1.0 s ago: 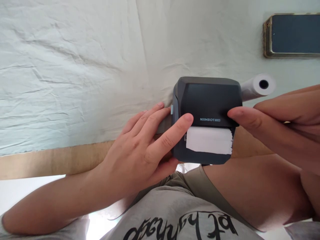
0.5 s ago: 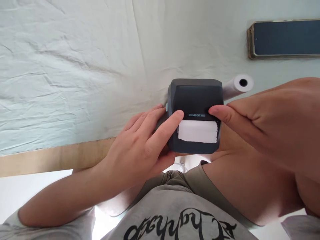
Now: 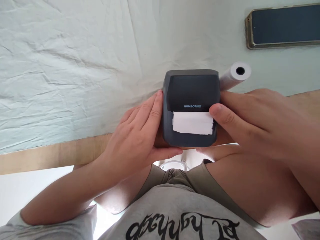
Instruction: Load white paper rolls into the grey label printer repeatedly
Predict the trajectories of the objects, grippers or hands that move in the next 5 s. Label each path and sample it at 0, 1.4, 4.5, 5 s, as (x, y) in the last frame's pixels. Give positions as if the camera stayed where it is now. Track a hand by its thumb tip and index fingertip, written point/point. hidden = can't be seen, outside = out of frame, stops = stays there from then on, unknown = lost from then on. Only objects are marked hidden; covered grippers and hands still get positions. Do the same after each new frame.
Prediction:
thick white paper roll with small core: (235, 75) hidden hidden (204, 85)
left hand: (184, 152)/(170, 92) (182, 146)/(165, 92) (176, 140)/(180, 113) (173, 144)/(182, 109)
right hand: (215, 112)/(227, 120) (222, 67)/(228, 71) unknown

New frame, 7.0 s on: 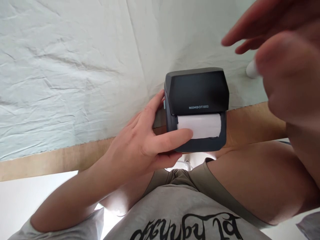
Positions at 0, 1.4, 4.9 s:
left hand: (176, 145)/(188, 132) (187, 150)/(177, 95) (188, 153)/(176, 97)
right hand: (246, 51)/(215, 32) (214, 107)/(194, 71) unknown

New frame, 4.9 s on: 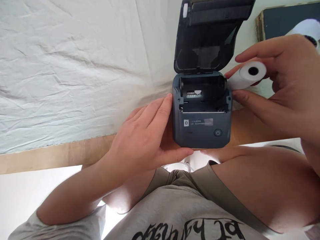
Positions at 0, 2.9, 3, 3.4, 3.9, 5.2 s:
grey label printer: (202, 108) (202, 108) (202, 108) (198, 88) (201, 108) (202, 108)
thin white paper roll with wide core: (304, 31) hidden hidden (198, 131) (213, 83) (203, 108)
left hand: (192, 150)/(182, 95) (191, 150)/(186, 96) (191, 150)/(187, 96) (190, 148)/(189, 128) (184, 142)/(189, 99) (182, 148)/(195, 128)

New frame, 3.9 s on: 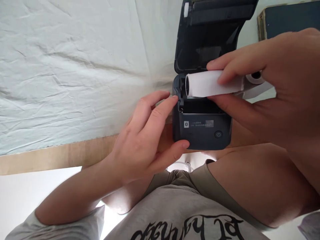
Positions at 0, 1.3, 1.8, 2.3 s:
thin white paper roll with wide core: (214, 83) (204, 109) (205, 113) (206, 125)
left hand: (185, 143)/(190, 100) (183, 149)/(195, 130) (180, 148)/(193, 136) (188, 147)/(193, 106)

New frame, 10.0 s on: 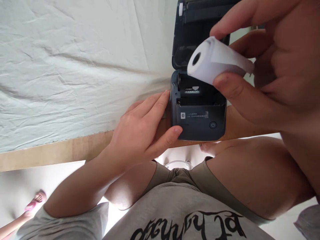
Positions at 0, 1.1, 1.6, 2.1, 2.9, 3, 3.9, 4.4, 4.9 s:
thick white paper roll with small core: (218, 61) (197, 94) (200, 105) (201, 117) stops
left hand: (181, 127)/(174, 94) (183, 133)/(182, 89) (185, 149)/(192, 120) (183, 148)/(191, 125) (193, 144)/(181, 87) (190, 145)/(177, 89) (196, 138)/(175, 93) (186, 137)/(171, 91) (190, 141)/(173, 86)
right hand: (211, 78)/(200, 44) (203, 99)/(206, 102) (236, 72)/(206, 68) (217, 63)/(210, 38) (204, 89)/(193, 67) (214, 76)/(200, 63) (219, 92)/(203, 55) (207, 94)/(211, 52) (248, 12)/(212, 15)

